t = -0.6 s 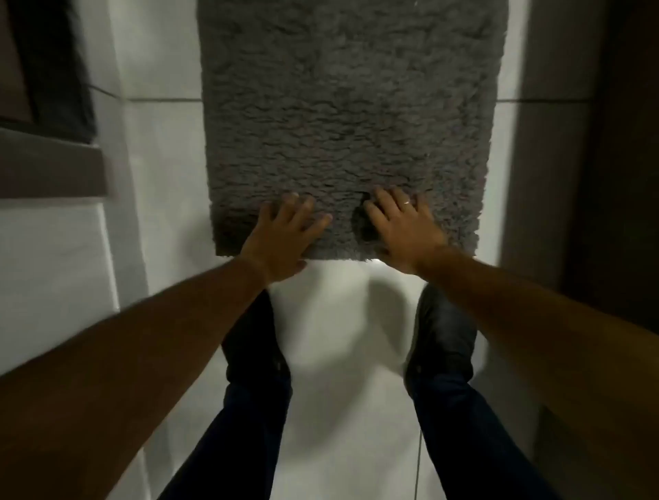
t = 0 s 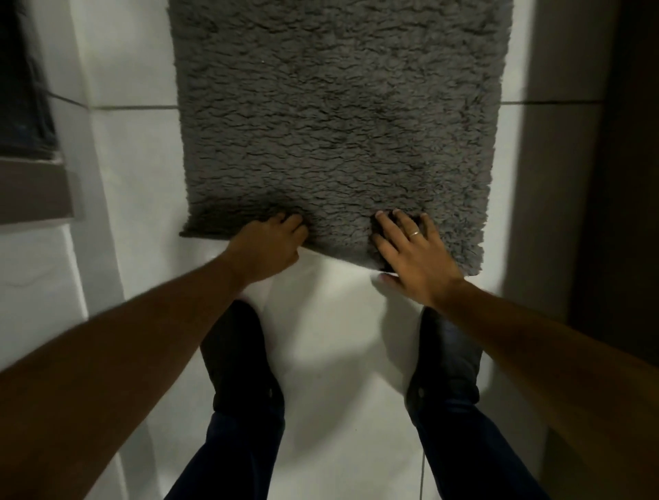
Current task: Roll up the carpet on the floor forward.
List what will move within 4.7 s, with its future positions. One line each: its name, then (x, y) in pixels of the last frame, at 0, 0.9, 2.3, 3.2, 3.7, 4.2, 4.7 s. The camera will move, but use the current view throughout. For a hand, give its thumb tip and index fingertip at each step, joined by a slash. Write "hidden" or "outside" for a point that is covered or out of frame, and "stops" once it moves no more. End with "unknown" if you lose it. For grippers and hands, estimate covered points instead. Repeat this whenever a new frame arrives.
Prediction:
gray shaggy carpet with cream backing: (343, 129) (342, 111) (344, 97) (341, 107) (338, 92) (329, 139) (326, 115)
left hand: (286, 251)/(290, 234) (276, 220)/(295, 195) (283, 216)/(283, 192) (310, 252)/(277, 183) (287, 221)/(283, 161) (288, 277)/(293, 234) (293, 257)/(267, 180)
right hand: (383, 275)/(382, 238) (398, 223)/(402, 199) (411, 227)/(421, 182) (404, 226)/(427, 183) (402, 205)/(414, 143) (404, 265)/(412, 214) (375, 192)/(398, 132)

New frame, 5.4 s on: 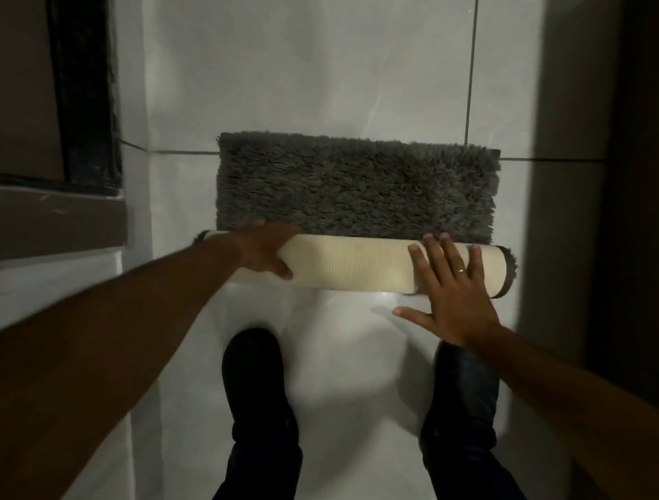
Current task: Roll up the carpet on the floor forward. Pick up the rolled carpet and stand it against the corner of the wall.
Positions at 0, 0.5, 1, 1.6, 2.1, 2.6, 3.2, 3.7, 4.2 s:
gray shaggy carpet with cream backing: (356, 219) (358, 197) (359, 242) (351, 252) (376, 217) hidden hidden hidden hidden
left hand: (292, 278)/(304, 229) (305, 243)/(302, 178) (310, 274)/(312, 220) (311, 282)/(311, 228) (269, 167)/(180, 128) unknown
right hand: (398, 305)/(416, 247) (389, 257)/(411, 187) (401, 276)/(400, 223) (360, 277)/(353, 201) (373, 228)/(387, 195) unknown

